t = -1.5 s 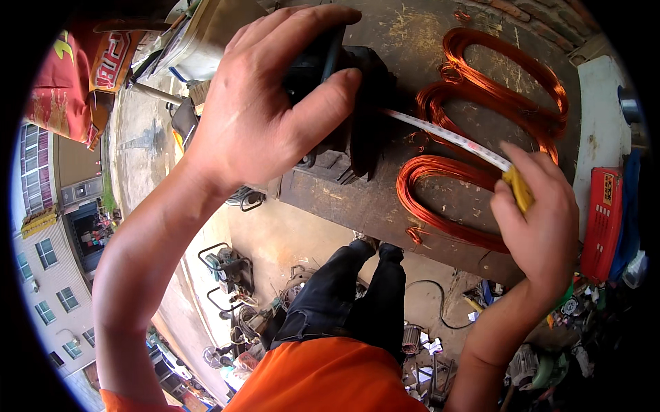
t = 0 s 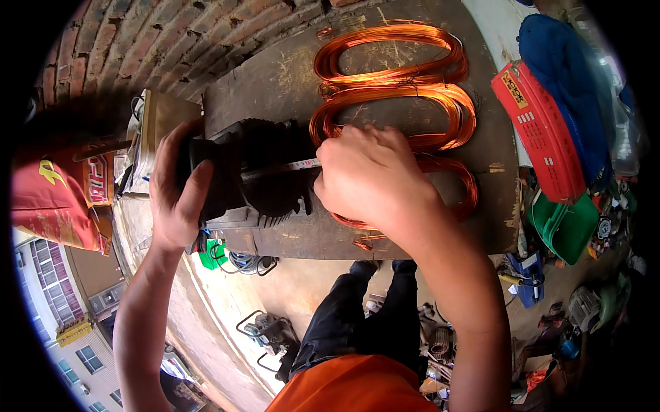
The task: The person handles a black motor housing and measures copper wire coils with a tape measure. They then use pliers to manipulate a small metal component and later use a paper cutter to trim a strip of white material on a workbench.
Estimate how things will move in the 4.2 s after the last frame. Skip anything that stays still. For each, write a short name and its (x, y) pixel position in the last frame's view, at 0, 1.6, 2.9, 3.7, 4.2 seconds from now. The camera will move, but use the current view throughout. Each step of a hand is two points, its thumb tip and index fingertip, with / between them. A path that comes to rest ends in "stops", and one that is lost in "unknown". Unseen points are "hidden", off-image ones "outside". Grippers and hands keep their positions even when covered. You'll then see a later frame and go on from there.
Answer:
yellow tape measure: (322, 165) (362, 159) (505, 249) (304, 304) hidden
right hand: (336, 173)/(348, 166) (360, 161)/(360, 147) (505, 260)/(502, 213) (295, 311)/(299, 295) (349, 347)/(359, 331)

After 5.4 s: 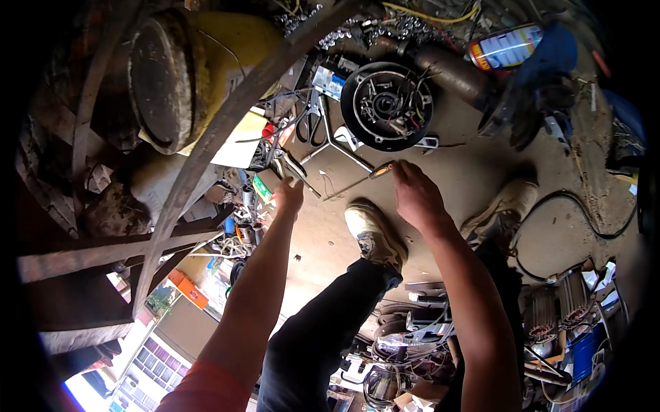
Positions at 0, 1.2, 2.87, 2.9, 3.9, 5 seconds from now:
Y-shaped socket wrench: (331, 142) (331, 142) (388, 208) (388, 206) (431, 225) (449, 228)
steel pliers: (425, 143) (391, 177) (401, 226) (404, 225) (440, 235) (452, 248)
black-handled scissors: (311, 118) (317, 116) (333, 120) (334, 120) (324, 201) (337, 211)
left hand: (301, 181)/(291, 181) (327, 133)/(306, 117) (350, 129)/(320, 130) (349, 128)/(318, 129) (325, 201)/(324, 202) (343, 208)/(341, 211)
right hand: (399, 185)/(397, 166) (357, 164)/(358, 157) (397, 240)/(399, 241) (399, 239)/(400, 240) (423, 247)/(430, 253) (437, 263)/(443, 265)

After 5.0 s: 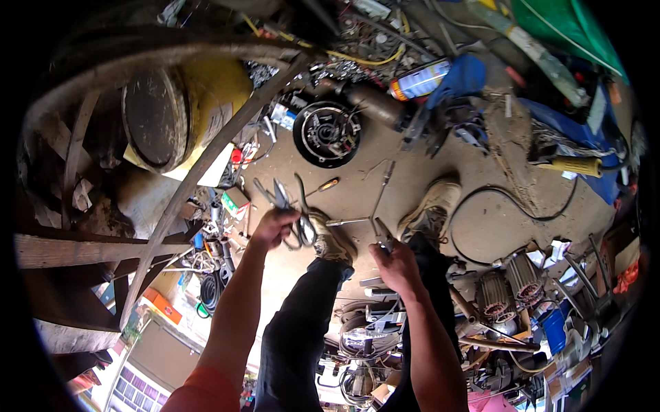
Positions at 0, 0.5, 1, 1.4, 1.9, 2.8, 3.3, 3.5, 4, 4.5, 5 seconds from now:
Y-shaped socket wrench: (372, 217) (556, 202) hidden hidden hidden hidden hidden hidden hidden hidden hidden
steel pliers: (383, 236) (555, 252) hidden hidden hidden hidden hidden hidden hidden hidden hidden
black-handled scissors: (292, 214) (524, 236) hidden hidden hidden hidden hidden hidden hidden hidden hidden
wooden-handled hammer: (247, 224) (247, 224) (247, 224) (247, 224) (246, 228) (268, 306) hidden (95, 394) (68, 359) hidden hidden
long screwdriver with orange and black handle: (321, 188) (321, 188) (321, 188) (321, 188) (321, 188) (341, 278) (323, 347) (326, 367) (264, 398) outside outside
left hand: (297, 213)/(296, 216) (543, 249)/(518, 218) (478, 285)/(468, 273) (318, 328)/(315, 329) (252, 244)/(250, 246) (289, 303)/(292, 298) outside (111, 390)/(105, 387) (76, 361)/(72, 358) unknown
right hand: (372, 248)/(379, 250) (528, 290)/(526, 270) unknown

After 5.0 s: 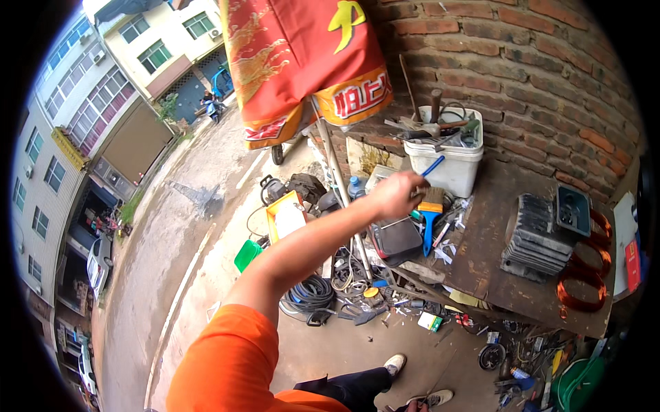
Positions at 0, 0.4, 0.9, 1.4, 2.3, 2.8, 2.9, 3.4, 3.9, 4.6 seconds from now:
long screwdriver with orange and black handle: (417, 411) (425, 404) (435, 395) (421, 410) (422, 411) (422, 404) (427, 407) outside outside hidden
thin copper wire scrap: hidden hidden hidden hidden hidden (408, 290) (407, 296) (435, 372) (454, 377) hidden
left hand: (417, 199)/(423, 186) (385, 239)/(387, 231) (406, 287)/(414, 280) (384, 374)/(384, 370) (412, 308)/(414, 307) (410, 292)/(409, 289) (408, 298)/(404, 295) (434, 372)/(430, 370) (458, 371)/(452, 369) (553, 404)/(550, 400)
right hand: (414, 396)/(414, 399) (412, 397)/(416, 396) (421, 400)/(418, 401) outside outside outside outside/(426, 410) outside outside unknown

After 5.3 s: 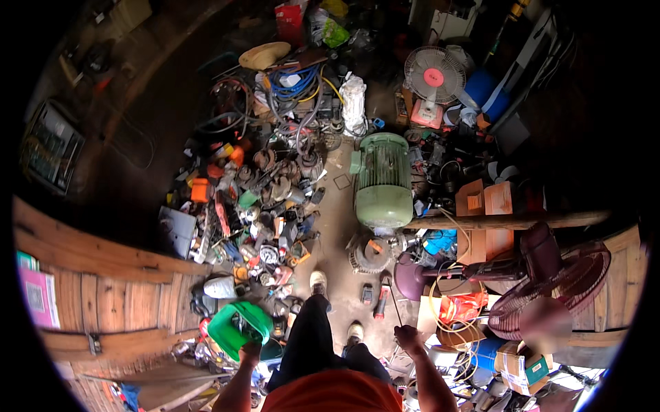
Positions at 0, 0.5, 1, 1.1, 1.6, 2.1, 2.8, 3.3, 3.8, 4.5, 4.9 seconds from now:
long screwdriver with orange and black handle: (398, 317) (394, 219) (385, 150) (392, 135) (401, 138) (405, 145) hidden hidden hidden hidden hidden
thin copper wire scrap: hidden hidden hidden hidden hidden hidden hidden hidden (342, 47) (327, 24) (345, 3)
left hand: (260, 342)/(258, 349) (237, 247)/(236, 254) (257, 152)/(252, 158) (265, 135)/(259, 141) (280, 94)/(276, 98) (282, 87)/(277, 88) (323, 57)/(321, 58) (342, 36)/(338, 38) (342, 46)/(340, 50) (325, 22)/(324, 25) (349, 3)/(348, 6)
right hand: (394, 335)/(397, 332) (381, 237)/(384, 236) (382, 151)/(378, 157) (387, 135)/(383, 141) (397, 138)/(392, 141) (399, 142)/(402, 148) (369, 145)/(370, 153) (402, 99)/(400, 103) (406, 29)/(408, 31) (396, 9)/(396, 11) (410, 19)/(410, 21)

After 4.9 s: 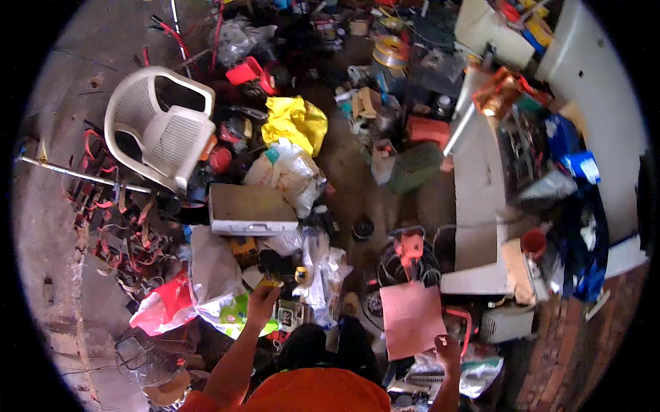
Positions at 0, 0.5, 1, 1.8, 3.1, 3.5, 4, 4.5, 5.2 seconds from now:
thin copper wire scrap: (272, 280) (277, 185) (292, 117) (294, 121) hidden hidden hidden hidden hidden
yellow plastic bag: (295, 125) (295, 125) (295, 125) (295, 131) (291, 111) (291, 117) (297, 128) (297, 121) (294, 121)
left hand: (279, 291)/(277, 295) (269, 190)/(271, 196) (293, 117)/(295, 123) (298, 118)/(301, 119) (296, 129)/(297, 131) (313, 115)/(310, 119) (348, 150)/(353, 159) (405, 166)/(411, 170) (394, 160)/(398, 162)
right hand: (438, 338)/(439, 337) (408, 233)/(408, 233) (364, 134)/(368, 135) (290, 129)/(291, 129) (300, 76)/(300, 81) (296, 81)/(296, 85) (275, 113)/(278, 115) (303, 105)/(305, 106) (289, 135)/(291, 135)

